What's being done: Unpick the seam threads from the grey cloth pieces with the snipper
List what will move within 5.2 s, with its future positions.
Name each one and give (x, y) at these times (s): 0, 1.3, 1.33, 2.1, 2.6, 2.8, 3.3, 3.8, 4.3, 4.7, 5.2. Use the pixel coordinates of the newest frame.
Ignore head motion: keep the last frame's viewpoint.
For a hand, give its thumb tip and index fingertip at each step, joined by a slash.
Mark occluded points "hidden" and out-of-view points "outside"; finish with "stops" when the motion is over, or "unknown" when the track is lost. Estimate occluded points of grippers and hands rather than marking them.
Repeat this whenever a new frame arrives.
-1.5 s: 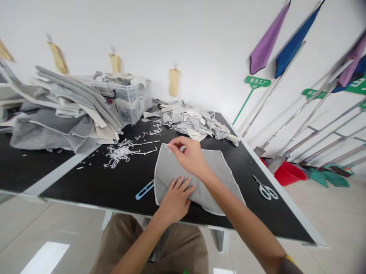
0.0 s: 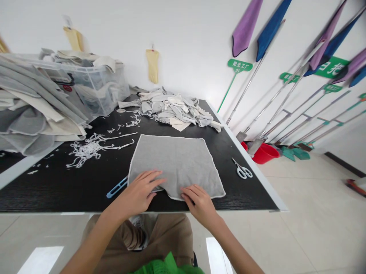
blue thread snipper: (117, 187) (117, 187) (117, 187) (117, 187) (121, 184) (124, 180) (116, 174) (121, 186) (121, 191) stops
left hand: (152, 192)/(167, 181) (119, 201)/(123, 200) (119, 201)/(122, 200) (119, 201)/(122, 194) (123, 187)/(122, 177) (122, 184)/(125, 179) (105, 186)/(115, 178) (120, 191)/(130, 183) (127, 193)/(135, 184) (128, 193)/(135, 187) (128, 193)/(134, 189)
right hand: (185, 195)/(179, 191) (136, 207)/(138, 193) (135, 205)/(136, 194) (127, 198)/(123, 197) (131, 195)/(126, 195) (135, 192)/(131, 192) (136, 192)/(131, 193) (136, 190)/(132, 192) (135, 191)/(132, 192) (133, 193)/(132, 195) (133, 193)/(133, 195)

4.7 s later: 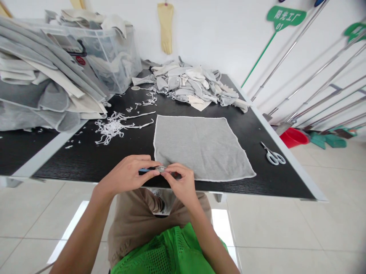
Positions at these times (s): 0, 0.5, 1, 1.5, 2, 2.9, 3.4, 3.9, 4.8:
left hand: (158, 172)/(163, 166) (158, 172)/(162, 168) (158, 172)/(160, 170) (157, 172)/(160, 169) (158, 171)/(159, 169) (158, 171)/(162, 170) (158, 172)/(161, 171) (159, 171)/(161, 171) (157, 165)/(158, 166)

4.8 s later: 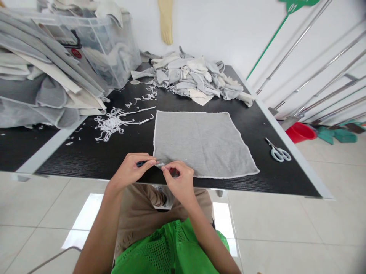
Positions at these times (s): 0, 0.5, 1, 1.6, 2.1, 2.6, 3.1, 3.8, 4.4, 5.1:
blue thread snipper: (147, 163) (134, 162) (133, 162) (133, 163) (132, 163) (133, 163) (133, 163) (134, 164) (132, 162) (131, 144)
left hand: (156, 162)/(158, 163) (142, 162)/(143, 158) (140, 161)/(142, 158) (138, 162)/(141, 158) (137, 161)/(141, 157) (139, 162)/(141, 157) (139, 162)/(141, 157) (138, 162)/(141, 159) (137, 161)/(141, 158) (136, 141)/(140, 137)
right hand: (166, 168)/(164, 172) (167, 170)/(163, 170) (161, 163)/(158, 165) (120, 113)/(120, 118) (101, 112)/(98, 113) (180, 156)/(178, 153) (184, 160)/(183, 163) (151, 125)/(149, 128) (92, 119)/(88, 118) (159, 113)/(158, 111)

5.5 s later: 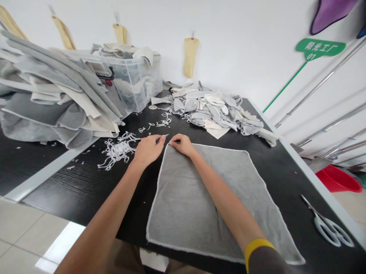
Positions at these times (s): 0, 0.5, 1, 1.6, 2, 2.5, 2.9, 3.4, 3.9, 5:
grey square cloth with white stitched edge: (212, 194) (207, 191) (206, 190) (205, 189) (205, 190) (205, 190) (206, 191) (206, 191) (206, 191) (203, 186)
right hand: (170, 143)/(169, 143) (172, 143)/(170, 143) (171, 142)/(171, 142) (171, 142)/(171, 142) (171, 142)/(171, 143) (171, 142)/(171, 142) (171, 142)/(171, 142) (171, 142)/(172, 143) (171, 143)/(172, 143) (183, 131)/(180, 133)

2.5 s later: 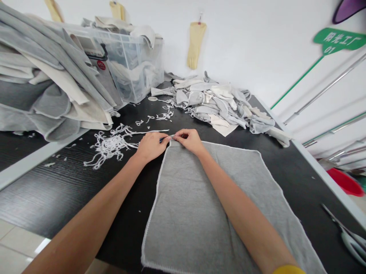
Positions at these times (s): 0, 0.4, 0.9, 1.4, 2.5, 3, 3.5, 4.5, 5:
grey square cloth with white stitched edge: (216, 198) (216, 198) (216, 198) (216, 198) (211, 191) (211, 191) (212, 191) (204, 192) (212, 198)
blue thread snipper: (164, 138) (164, 138) (164, 139) (162, 137) (160, 133) (160, 135) (163, 137) (166, 138) (232, 146)
right hand: (174, 137)/(174, 138) (174, 137)/(174, 138) (174, 137)/(174, 138) (173, 139)/(175, 139) (189, 125)/(185, 127) (176, 136)/(177, 132) (178, 136)/(175, 136) (260, 154)/(257, 154) (262, 156)/(257, 153)

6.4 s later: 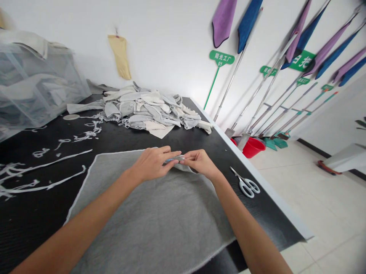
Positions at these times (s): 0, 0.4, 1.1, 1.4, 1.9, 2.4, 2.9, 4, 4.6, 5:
grey square cloth with white stitched edge: (154, 205) (154, 205) (154, 206) (154, 205) (154, 206) (154, 206) (153, 206) (154, 210) (143, 217) (143, 217)
blue thread snipper: (173, 159) (174, 159) (172, 160) (172, 160) (171, 160) (171, 161) (169, 158) (161, 153) (26, 231) outside
left hand: (177, 161)/(181, 153) (177, 161)/(181, 153) (177, 160)/(182, 156) (177, 160)/(181, 156) (177, 159)/(181, 159) (176, 159)/(180, 161) (174, 158)/(177, 157) (167, 154)/(168, 151) (45, 224)/(64, 200) outside
right hand: (180, 162)/(180, 163) (179, 163)/(180, 163) (179, 164)/(180, 164) (179, 164)/(180, 163) (178, 163)/(179, 164) (178, 164)/(180, 165) (180, 161)/(179, 159) (191, 180)/(190, 178) (193, 176)/(193, 176) (46, 180)/(48, 180)

